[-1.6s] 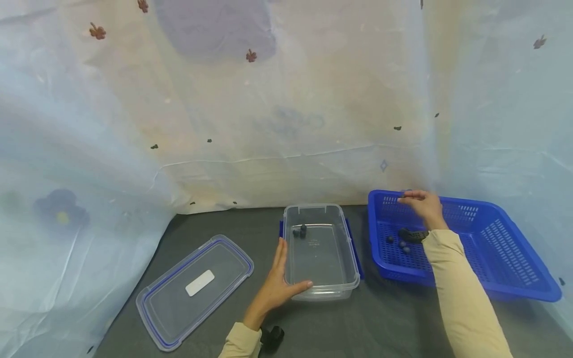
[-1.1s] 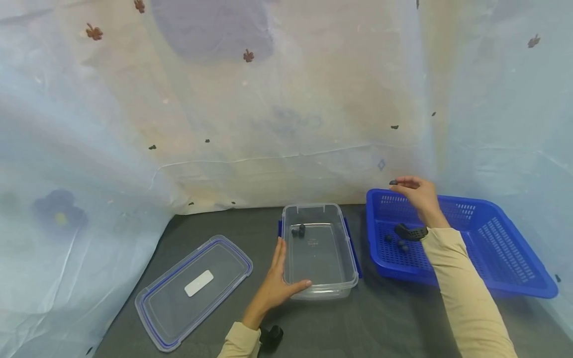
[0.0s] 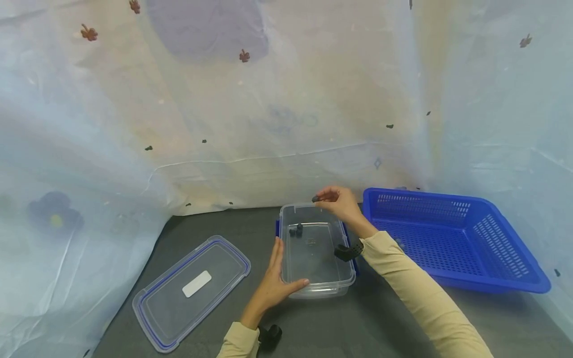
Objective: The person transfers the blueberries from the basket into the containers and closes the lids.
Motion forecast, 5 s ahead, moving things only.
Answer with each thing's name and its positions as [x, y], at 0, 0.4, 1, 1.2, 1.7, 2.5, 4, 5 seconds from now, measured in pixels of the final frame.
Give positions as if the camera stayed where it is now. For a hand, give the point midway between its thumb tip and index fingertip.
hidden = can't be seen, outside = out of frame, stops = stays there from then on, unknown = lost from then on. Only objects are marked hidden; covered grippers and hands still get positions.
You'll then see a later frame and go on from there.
dark blueberry: [315, 199] [301, 206] [300, 215] [302, 219] [306, 227] stops
right hand: [313, 201] [298, 209] [297, 217] [299, 221] [304, 229] [302, 214] [380, 190] [384, 225]

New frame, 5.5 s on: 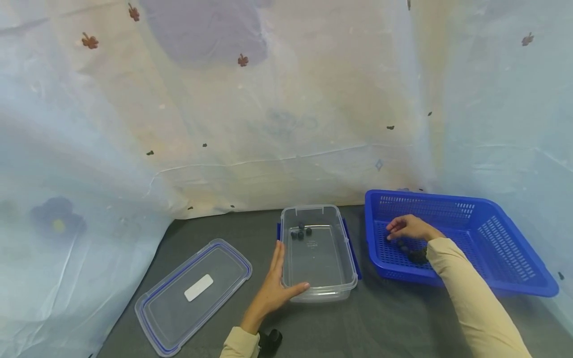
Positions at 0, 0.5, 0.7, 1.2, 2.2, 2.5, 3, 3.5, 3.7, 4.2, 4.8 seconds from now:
dark blueberry: [388, 238] [388, 238] [389, 237] [389, 224] [381, 203] [365, 203] [333, 204] [309, 212] [305, 211] [305, 215] [304, 224]
right hand: [386, 236] [386, 240] [387, 238] [386, 225] [377, 204] [363, 204] [329, 207] [307, 213] [302, 212] [302, 218] [301, 225]

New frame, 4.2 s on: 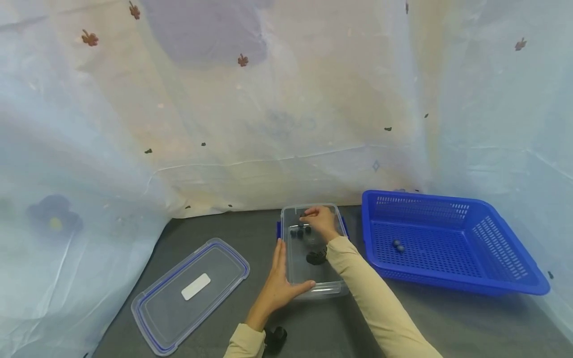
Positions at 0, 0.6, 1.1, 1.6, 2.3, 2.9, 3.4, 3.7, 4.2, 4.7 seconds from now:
right hand: [299, 218] [299, 225] [298, 228] [299, 217] [304, 204] [328, 200] [362, 198] [377, 200] [387, 212] [389, 231]

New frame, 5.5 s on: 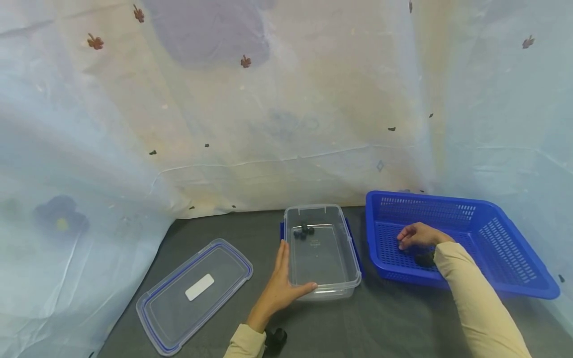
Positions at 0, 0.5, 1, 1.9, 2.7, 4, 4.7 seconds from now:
dark blueberry: [401, 244] [398, 239] [398, 220] [378, 198] [325, 198] [301, 217] [300, 227]
right hand: [399, 246] [396, 240] [394, 221] [376, 199] [323, 199] [299, 219] [297, 228]

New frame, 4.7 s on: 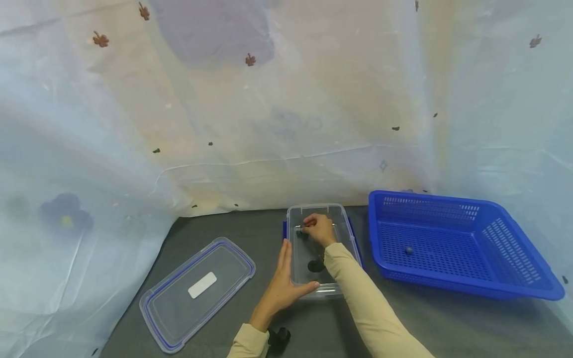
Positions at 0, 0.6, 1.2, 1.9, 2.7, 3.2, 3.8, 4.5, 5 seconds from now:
right hand: [300, 227] [300, 226] [295, 213] [306, 201] [365, 189] [399, 194] [402, 226] [404, 249] [406, 254]

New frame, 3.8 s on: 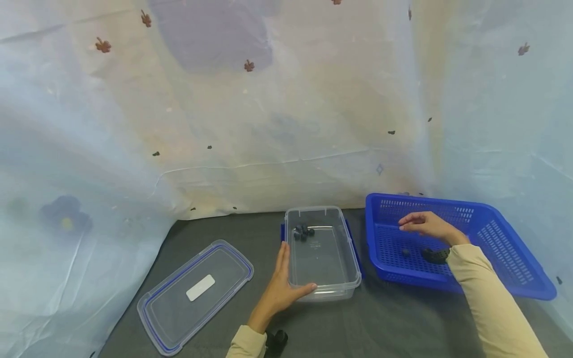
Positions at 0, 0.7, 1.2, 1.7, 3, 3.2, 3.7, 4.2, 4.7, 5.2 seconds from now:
dark blueberry: [406, 252] [406, 252] [405, 250] [401, 244] [377, 203] [366, 201] [331, 211] [315, 221] [311, 232] [310, 238]
right hand: [399, 228] [401, 251] [403, 256] [398, 247] [375, 204] [361, 204] [327, 212] [310, 223] [308, 233] [307, 240]

